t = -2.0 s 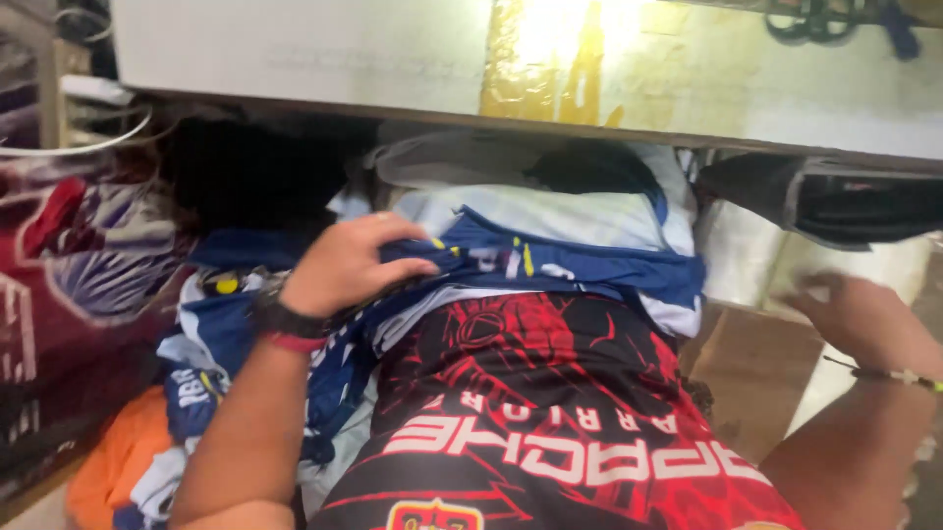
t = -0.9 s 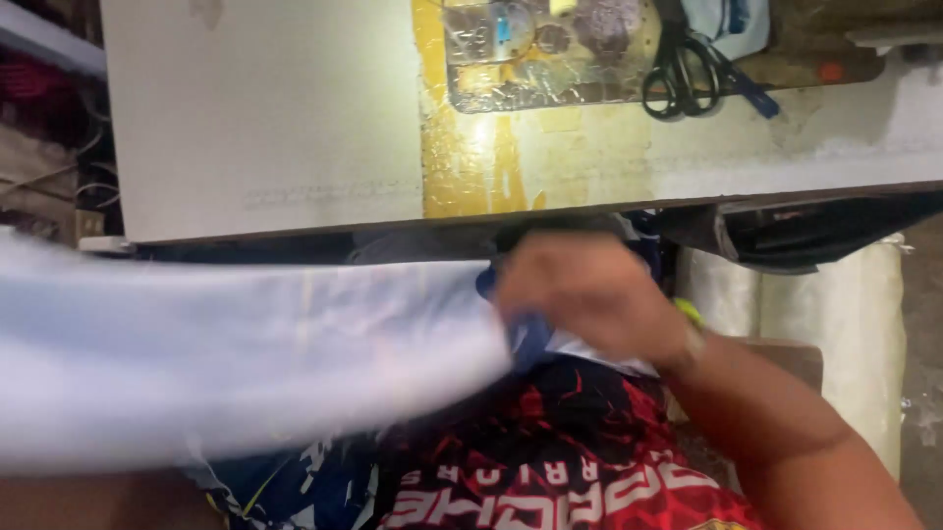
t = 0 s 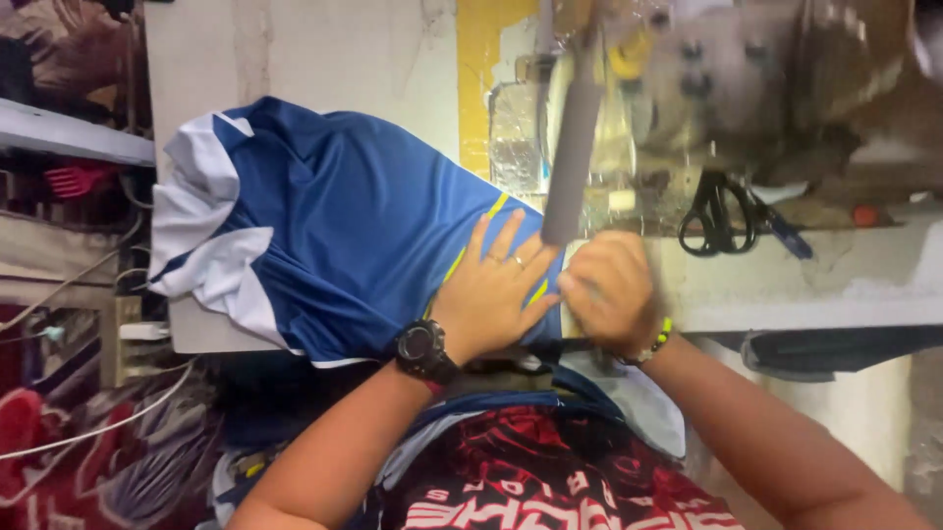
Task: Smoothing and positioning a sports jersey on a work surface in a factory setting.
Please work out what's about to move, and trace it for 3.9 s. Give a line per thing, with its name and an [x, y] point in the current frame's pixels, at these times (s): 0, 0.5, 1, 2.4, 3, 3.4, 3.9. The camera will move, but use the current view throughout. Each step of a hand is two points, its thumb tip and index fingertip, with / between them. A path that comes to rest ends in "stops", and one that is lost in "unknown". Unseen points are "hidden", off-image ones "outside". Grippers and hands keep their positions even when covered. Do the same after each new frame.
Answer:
blue and white sports jersey: [354, 228] [356, 245] [362, 263] [344, 237] [355, 226] [363, 224] [351, 232]
left hand: [559, 297]/[555, 245] [552, 290]/[550, 231] [557, 289]/[555, 228] [546, 298]/[539, 229] [564, 264]/[552, 194] [564, 254]/[552, 183] [568, 251]/[552, 180]
right hand: [561, 277]/[569, 278] [454, 431]/[451, 419] [545, 343]/[542, 326] [543, 280]/[541, 234] [562, 244]/[556, 191] [568, 229]/[566, 183] [556, 218]/[557, 185]

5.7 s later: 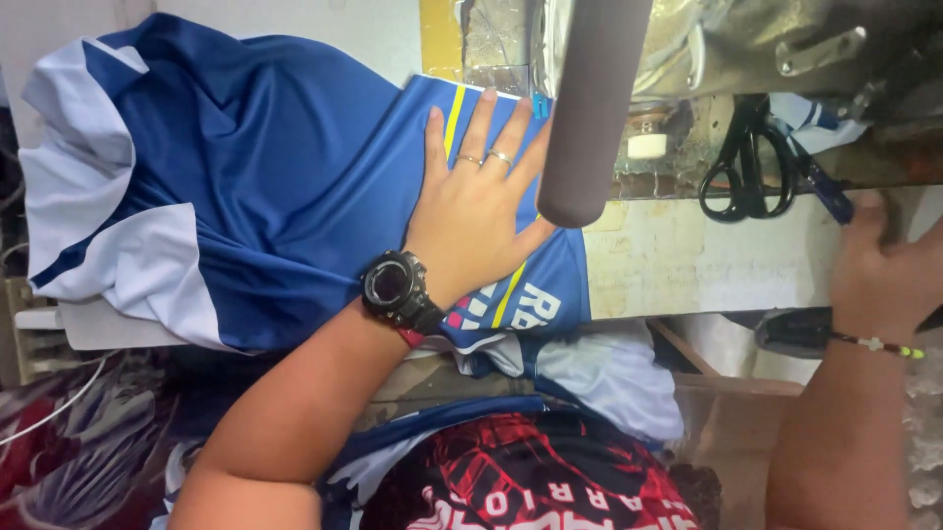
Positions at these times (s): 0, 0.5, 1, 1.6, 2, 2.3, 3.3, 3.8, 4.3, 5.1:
blue and white sports jersey: [302, 191] [305, 199] [305, 202] [302, 204] [303, 199] [302, 208] [292, 220] [313, 191] [316, 193] [294, 197]
left hand: [572, 218]/[557, 124] [571, 216]/[554, 127] [570, 212]/[558, 126] [574, 222]/[562, 133] [574, 215]/[566, 123] [592, 296]/[562, 239] [411, 185]/[380, 162] [564, 219]/[551, 145] [566, 232]/[554, 150] [550, 250]/[531, 175]

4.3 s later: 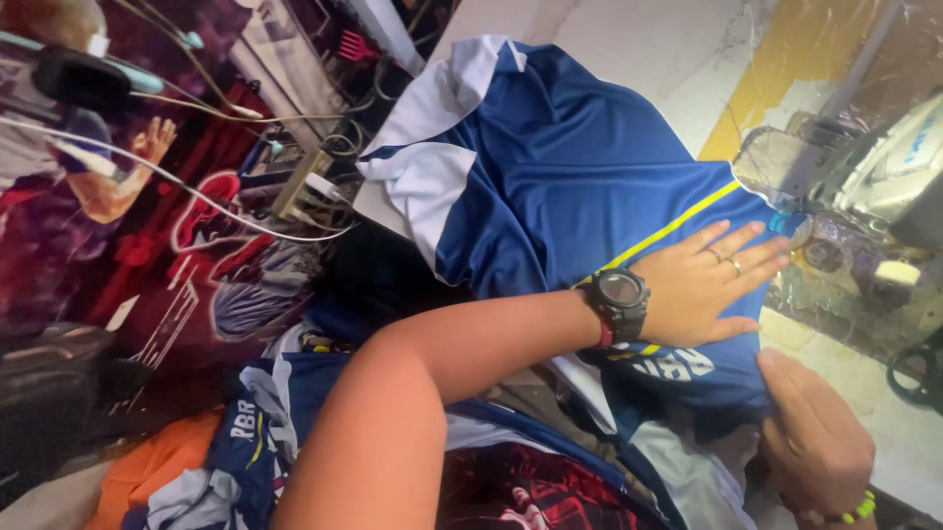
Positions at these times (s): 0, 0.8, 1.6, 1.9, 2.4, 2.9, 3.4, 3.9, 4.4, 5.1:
blue and white sports jersey: [575, 199] [582, 190] [597, 182] [588, 181] [604, 162] [593, 146] [616, 151] [623, 169] [609, 169] [588, 163]
left hand: [756, 328]/[785, 260] [744, 330]/[756, 268] [746, 297]/[760, 255] [747, 277]/[765, 235] [759, 244]/[791, 199] unknown
right hand: [797, 397]/[764, 360] [787, 394]/[765, 379] [785, 357]/[761, 338] [780, 335]/[756, 318] [782, 306]/[767, 287] [783, 276]/[798, 269] [796, 291]/[769, 265] [800, 291]/[770, 269] [783, 308]/[754, 281] [736, 417]/[726, 359]

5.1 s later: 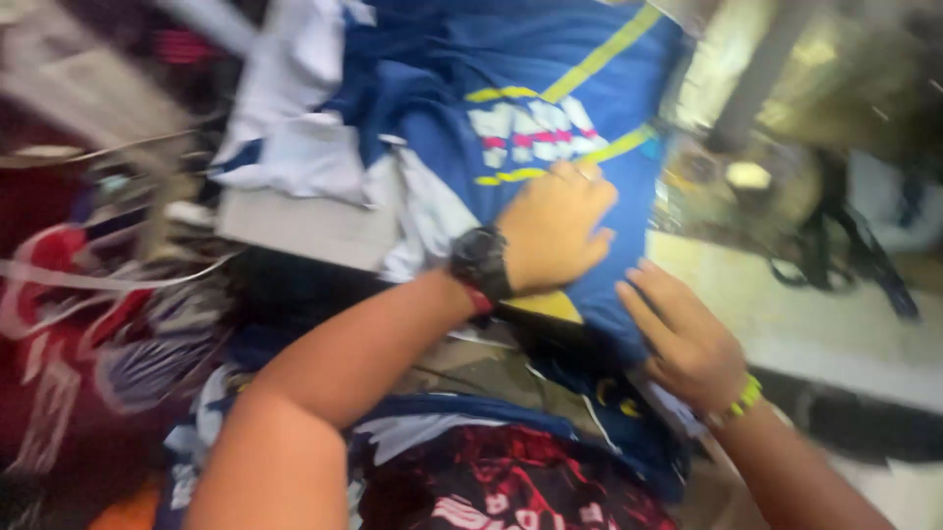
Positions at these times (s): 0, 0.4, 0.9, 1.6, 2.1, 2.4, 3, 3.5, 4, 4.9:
blue and white sports jersey: [449, 125] [455, 126] [447, 136] [451, 127] [455, 114] [454, 107] [485, 92] [474, 102] [473, 104] [459, 122]
left hand: [615, 236]/[604, 212] [648, 248]/[628, 198] [635, 257]/[641, 189] [621, 233]/[629, 186] [624, 194]/[637, 142] [627, 163]/[658, 105] [551, 221]/[562, 152] [580, 270]/[567, 277] [634, 384]/[606, 399] [625, 238]/[631, 194]
right hand: [643, 341]/[624, 289] [676, 326]/[653, 289] [667, 319]/[649, 300] [660, 275]/[640, 268] [650, 235]/[650, 227] [655, 218]/[643, 206] [663, 216]/[645, 182] [663, 206]/[640, 186] [644, 294]/[623, 266] [655, 289]/[641, 278]

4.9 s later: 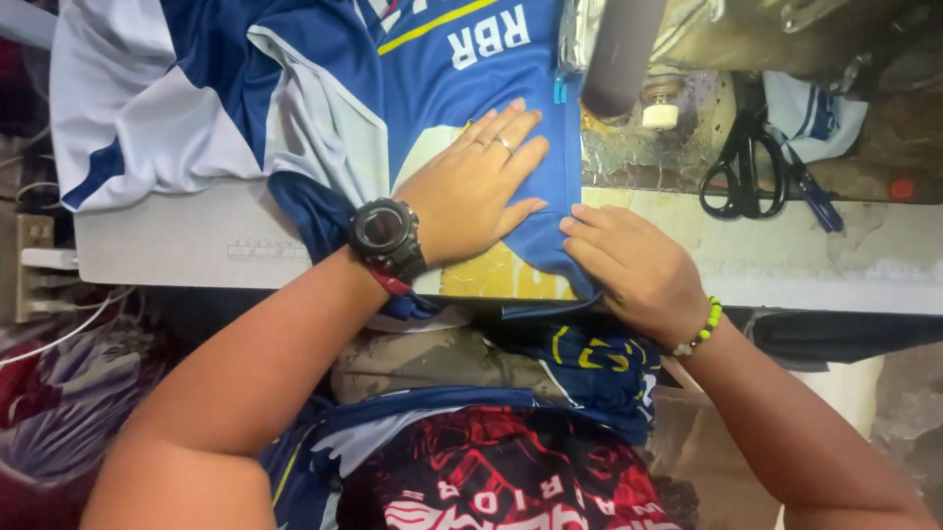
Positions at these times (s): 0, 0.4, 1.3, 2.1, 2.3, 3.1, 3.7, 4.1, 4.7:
blue and white sports jersey: [324, 103] [318, 92] [336, 57] [306, 96] [307, 94] [314, 73] [343, 62] [352, 50] [307, 85]
left hand: [543, 203]/[542, 153] [530, 192]/[542, 159] [548, 181]/[568, 135] [528, 192]/[551, 148] [528, 183]/[548, 148] [522, 123]/[542, 106] [529, 199]/[565, 151] [526, 203]/[559, 151] [526, 206]/[544, 163]
right hand: [581, 256]/[565, 245] [586, 224]/[560, 222] [589, 236]/[558, 216] [568, 261]/[557, 244] [567, 240]/[558, 234] [556, 199]/[559, 195] [567, 270]/[554, 238] [598, 269]/[578, 227] [562, 254]/[555, 244]

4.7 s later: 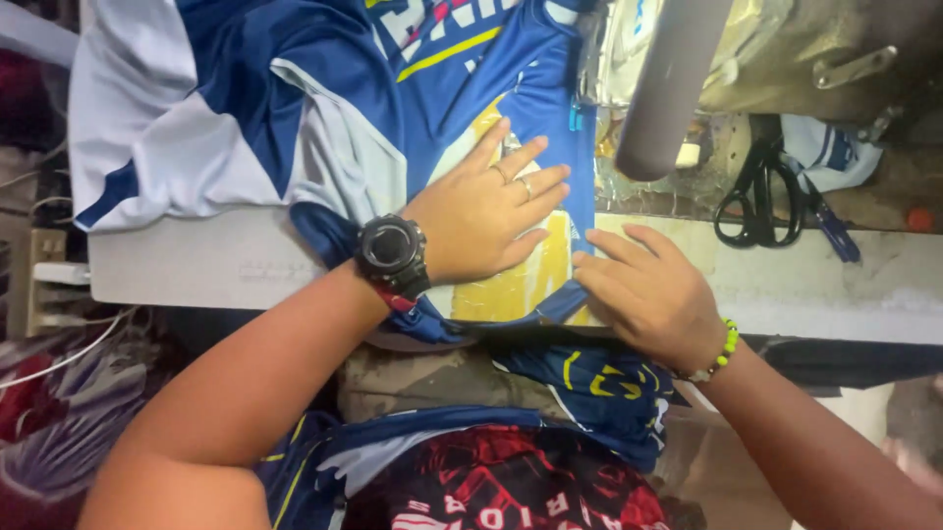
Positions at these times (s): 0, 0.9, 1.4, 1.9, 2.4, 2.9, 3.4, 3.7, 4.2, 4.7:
blue and white sports jersey: [332, 110] [334, 94] [318, 81] [294, 165] [304, 214] [278, 149] [292, 141] [298, 174] [325, 199] [304, 148]
left hand: [547, 232]/[565, 188] [548, 156]/[555, 133] [569, 52]/[585, 29] [425, 277]/[380, 234] [479, 290]/[486, 287] [345, 325]/[351, 315] [386, 351]/[366, 300] [350, 391]/[363, 362] [525, 476]/[514, 476] [508, 130]/[497, 109]
right hand: [585, 283]/[577, 273] [588, 193]/[572, 186] [588, 172]/[568, 167] [600, 153]/[583, 144] [596, 130]/[595, 129] [604, 146]/[591, 136] [606, 152]/[588, 142] [604, 146]/[585, 140] [555, 331]/[538, 305] [547, 314]/[521, 288]

